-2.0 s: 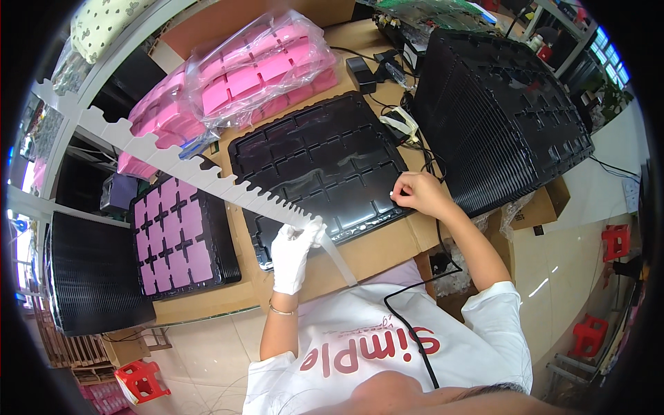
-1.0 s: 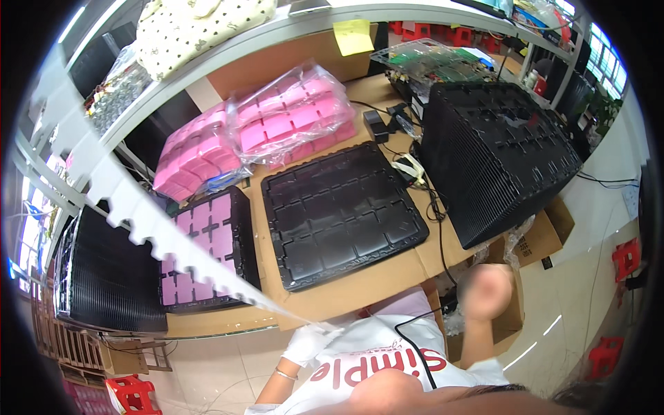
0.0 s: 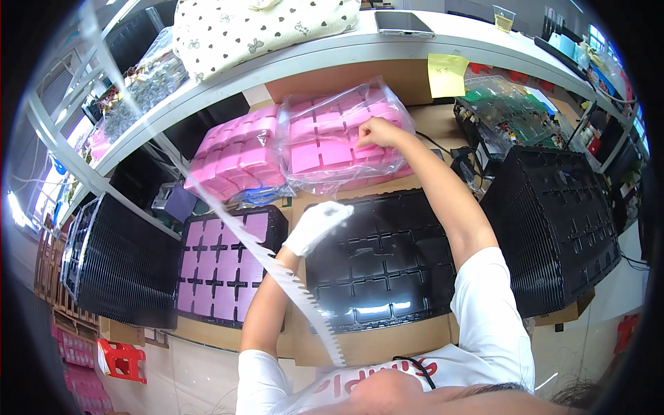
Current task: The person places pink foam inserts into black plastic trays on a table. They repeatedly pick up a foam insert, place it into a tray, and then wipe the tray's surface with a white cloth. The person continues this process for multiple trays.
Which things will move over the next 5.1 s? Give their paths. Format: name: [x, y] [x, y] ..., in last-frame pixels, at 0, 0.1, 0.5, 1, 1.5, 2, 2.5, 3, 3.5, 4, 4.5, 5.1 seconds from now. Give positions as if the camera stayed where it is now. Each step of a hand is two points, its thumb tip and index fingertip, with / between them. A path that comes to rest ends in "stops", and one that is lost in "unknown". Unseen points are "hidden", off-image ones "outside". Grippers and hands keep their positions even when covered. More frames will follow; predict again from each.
pink foam insert: [337, 140] [339, 136] [337, 151] [373, 216] [382, 254] [384, 256] [382, 254] [381, 252] [383, 256] [384, 252] [222, 253] [222, 265]
black plastic tray: [382, 259] [382, 259] [382, 259] [382, 259] [382, 259] [382, 259] [382, 259] [382, 259] [382, 259] [383, 258] [224, 256] [224, 267]
left hand: [349, 210]/[348, 214] [348, 189]/[355, 194] [297, 174]/[335, 170] [319, 250]/[310, 262] [333, 296]/[323, 304] [330, 239]/[324, 235] [327, 212]/[321, 215] [335, 227]/[323, 215] [325, 326]/[325, 319] [323, 298]/[311, 289] [168, 289]/[164, 284] [278, 308]/[278, 287]
right hand: [358, 143]/[365, 139] [351, 122]/[358, 119] [387, 114]/[402, 112] [439, 227]/[442, 215] [446, 283]/[458, 265] [456, 242]/[465, 231] [438, 205]/[437, 197] [422, 212]/[426, 202] [448, 309]/[446, 298] [456, 289]/[463, 264] [462, 301]/[467, 273] [433, 310]/[436, 280]

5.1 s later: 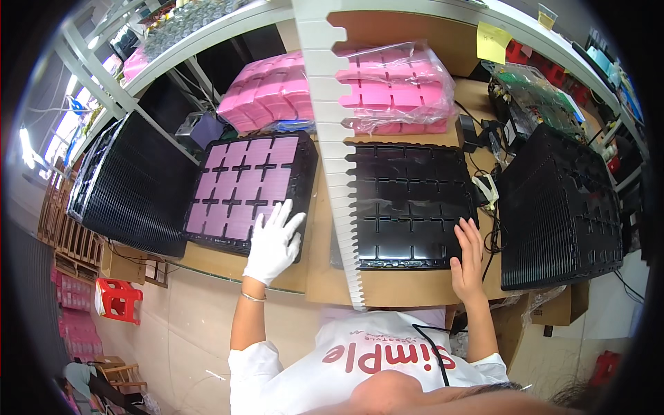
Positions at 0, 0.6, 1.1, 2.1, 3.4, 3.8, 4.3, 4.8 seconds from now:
long white notched adhesive strip: [334, 161] [334, 161] [327, 192] [302, 151] [297, 146] [308, 146] [309, 146] [314, 146]
left hand: [297, 237]/[300, 216] [295, 236]/[296, 213] [335, 254]/[337, 242] [340, 231]/[340, 227] [345, 232]/[346, 229] stops
right hand: [453, 256]/[458, 227] [436, 265]/[435, 243] [369, 289]/[366, 280] [359, 160]/[361, 160] [360, 152]/[363, 153] [353, 154]/[355, 150] [356, 156]/[355, 151] [358, 156]/[362, 154]

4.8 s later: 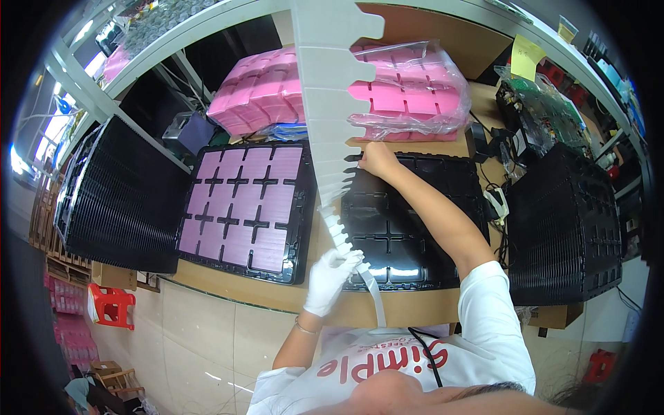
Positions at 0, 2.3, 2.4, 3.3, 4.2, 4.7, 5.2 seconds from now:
long white notched adhesive strip: [331, 171] [295, 165] [296, 165] [299, 174] [299, 199] [290, 202] [294, 202]
small white adhesive tab: hidden hidden hidden hidden [357, 264] [356, 263] [387, 267]
left hand: [357, 256]/[356, 251] [382, 251]/[381, 250] [382, 251]/[381, 250] [375, 259]/[373, 254] [334, 272]/[330, 262] [333, 273]/[329, 262] [345, 274]/[342, 266]
right hand: [362, 162]/[366, 160] [453, 172]/[457, 170] [453, 171]/[458, 170] [417, 237]/[411, 236] [361, 264]/[362, 257] [361, 265]/[363, 257] [384, 264]/[380, 262]

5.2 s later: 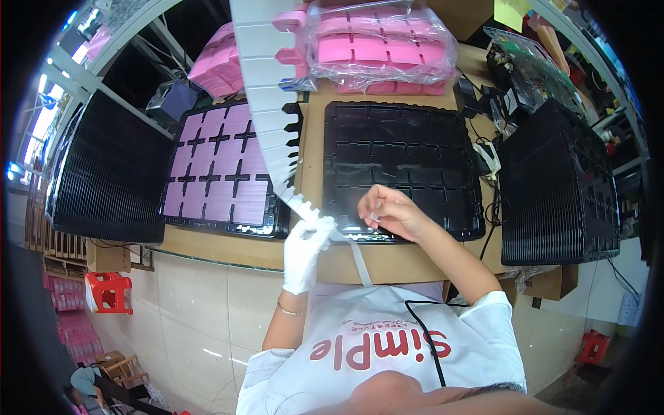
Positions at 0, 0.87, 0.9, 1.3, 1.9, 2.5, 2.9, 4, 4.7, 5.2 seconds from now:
long white notched adhesive strip: [274, 150] [404, 124] [406, 123] [398, 123] [403, 126] [278, 161] [240, 149] [292, 96] stops
pink foam insert: hidden hidden hidden hidden hidden hidden hidden [366, 45] [374, 36] [381, 66]
clear plastic bag: [380, 47] [380, 47] [380, 47] [380, 47] [380, 47] [380, 47] [380, 47] [380, 39] [386, 24] [393, 39]
left hand: [329, 226]/[327, 218] [398, 214]/[395, 210] [398, 214]/[395, 210] [398, 215]/[394, 212] [397, 216]/[393, 213] [358, 281]/[353, 273] [316, 267]/[310, 260] [376, 98]/[362, 102] [386, 70]/[376, 61] [324, 95]/[324, 107]
right hand: [370, 213]/[365, 211] [460, 218]/[463, 216] [460, 217]/[464, 215] [461, 215]/[467, 213] [460, 223]/[463, 220] [490, 321]/[496, 318] [466, 244]/[471, 241] [398, 69]/[398, 60] [411, 10]/[418, 10] [450, 92]/[447, 91]

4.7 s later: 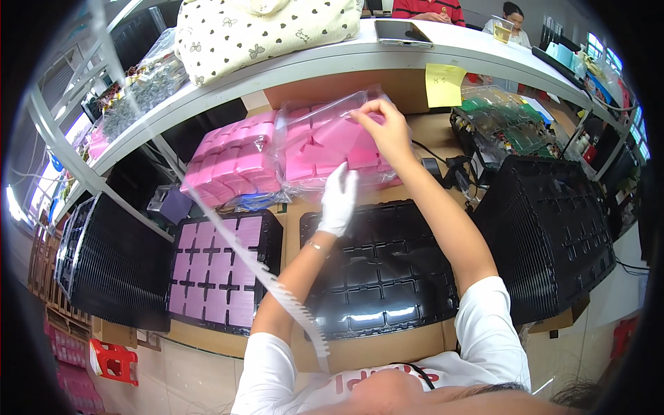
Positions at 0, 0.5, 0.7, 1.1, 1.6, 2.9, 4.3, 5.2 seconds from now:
pink foam insert: [332, 143] [342, 172] [359, 206] [373, 259] [377, 266] [376, 265] [211, 272] [211, 272]
black plastic tray: [378, 270] [378, 270] [378, 270] [378, 270] [378, 270] [377, 269] [213, 276] [213, 276]
clear plastic bag: [336, 135] [342, 149] stops
left hand: [346, 176]/[338, 166] [293, 211]/[296, 221] [306, 248]/[304, 265] [323, 306]/[315, 321] [299, 266]/[291, 271] [313, 323]/[305, 315] [178, 280]/[158, 275] [327, 354]/[316, 328]
right hand: [356, 114]/[365, 110] [409, 183]/[407, 182] [435, 216]/[434, 218] [443, 288]/[448, 288] [451, 255]/[455, 249] [450, 305]/[446, 293] [451, 302]/[449, 283] [374, 325]/[368, 319]

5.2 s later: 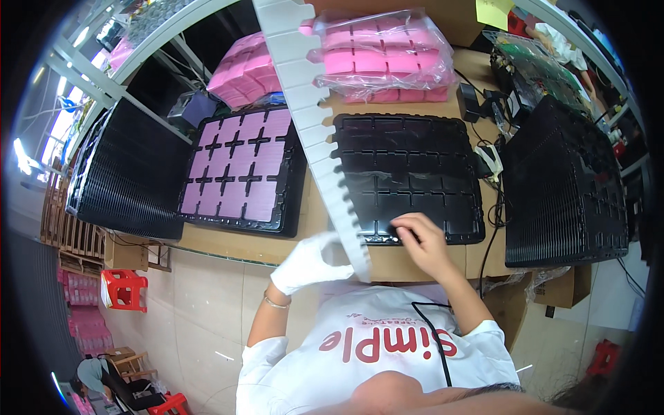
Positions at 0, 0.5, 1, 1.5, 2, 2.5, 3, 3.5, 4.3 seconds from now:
long white notched adhesive strip: [320, 161] [328, 162] [313, 152] [277, 138] [272, 140] [272, 140] [313, 143] [306, 130] [271, 116]
small white adhesive tab: hidden hidden [364, 237] [352, 170] [355, 134] [355, 133] [372, 127] hidden hidden
small white adhesive tab: hidden hidden hidden hidden hidden hidden hidden [391, 203] [447, 134]
left hand: [350, 256]/[341, 228] [371, 249]/[369, 242] [361, 226]/[359, 222] [329, 195]/[329, 196] [332, 200]/[331, 202] [331, 203]/[329, 201] [334, 194]/[332, 191] [380, 189]/[379, 191] [379, 188]/[374, 188]
right hand: [402, 231]/[396, 224] [385, 257]/[373, 257] [370, 239]/[372, 233] [357, 170]/[361, 168] [357, 129]/[359, 128] [358, 128]/[360, 126] [374, 118]/[368, 120] [393, 205]/[396, 203] [446, 134]/[451, 133]

